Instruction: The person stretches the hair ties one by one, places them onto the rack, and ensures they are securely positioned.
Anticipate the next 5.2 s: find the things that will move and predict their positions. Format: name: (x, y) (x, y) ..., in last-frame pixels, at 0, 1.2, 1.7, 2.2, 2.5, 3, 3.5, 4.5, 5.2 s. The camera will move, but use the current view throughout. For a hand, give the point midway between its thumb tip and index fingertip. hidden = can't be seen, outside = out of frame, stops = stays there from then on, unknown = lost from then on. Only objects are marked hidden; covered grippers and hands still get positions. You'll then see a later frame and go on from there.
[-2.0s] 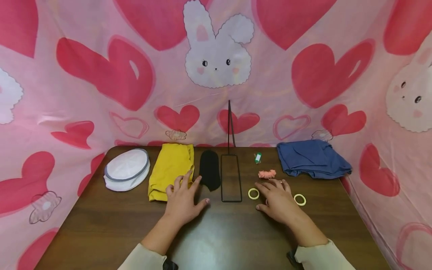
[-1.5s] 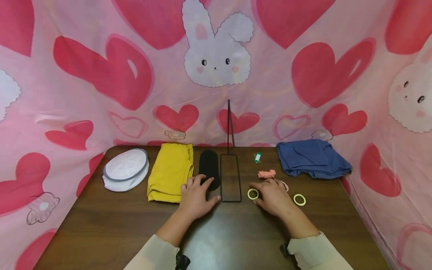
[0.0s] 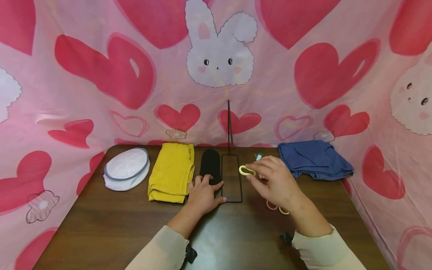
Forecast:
yellow hair tie: (247, 171) (239, 146) (237, 132) (234, 120) (233, 115) (232, 107) stops
right hand: (247, 173) (238, 149) (236, 135) (233, 121) (232, 115) (234, 106) (241, 118) (256, 165) (267, 193)

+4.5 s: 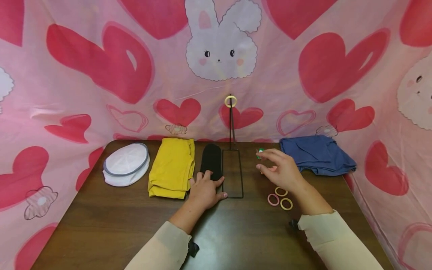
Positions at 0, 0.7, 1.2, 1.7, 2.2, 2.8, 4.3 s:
pink hair tie: (273, 200) (273, 200) (273, 200) (273, 199) (270, 193) (260, 183) (243, 157)
right hand: (257, 162) (269, 190) (273, 202) (273, 199) (269, 194) (258, 186) (241, 160)

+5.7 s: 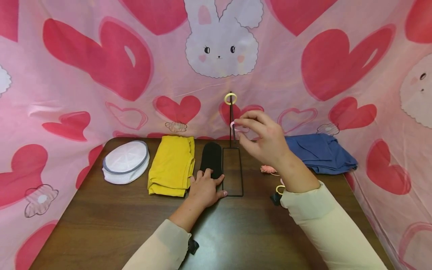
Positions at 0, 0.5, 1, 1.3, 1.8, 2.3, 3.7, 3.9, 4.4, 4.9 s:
pink hair tie: (238, 127) (236, 114) (232, 101) stops
right hand: (237, 127) (235, 115) (234, 101) (236, 100) (242, 117) (249, 137) (277, 174) (281, 177) (287, 182) (287, 182)

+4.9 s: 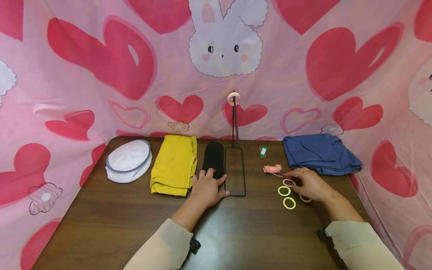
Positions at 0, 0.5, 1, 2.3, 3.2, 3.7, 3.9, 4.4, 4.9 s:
pink hair tie: (289, 183) (286, 174) (285, 176) (255, 169) (242, 147) (239, 136) (238, 128) (237, 111) (235, 101)
right hand: (290, 182) (289, 181) (288, 183) (260, 175) (248, 152) (243, 141) (242, 133) (239, 115) (239, 103)

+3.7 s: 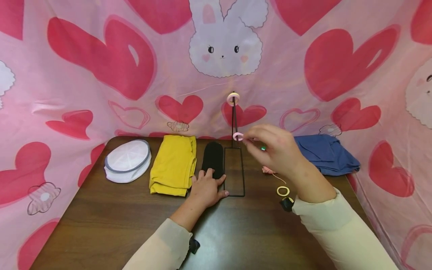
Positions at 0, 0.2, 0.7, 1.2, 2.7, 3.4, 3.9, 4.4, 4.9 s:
pink hair tie: (239, 137) (238, 128) (237, 111) (234, 102) stops
right hand: (243, 141) (242, 133) (239, 115) (238, 103) (261, 167) (275, 188) (282, 190) stops

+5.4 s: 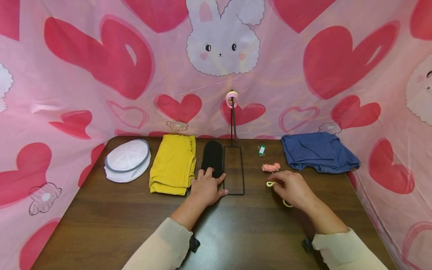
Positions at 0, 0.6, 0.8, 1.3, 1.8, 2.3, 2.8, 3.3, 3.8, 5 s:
yellow hair tie: (272, 184) (259, 171) (255, 166) (249, 156) (246, 148) (240, 142) (238, 136) (237, 122) (236, 110) (232, 103)
right hand: (272, 183) (259, 171) (255, 166) (251, 156) (249, 148) (243, 143) (240, 137) (238, 123) (236, 111) (246, 128)

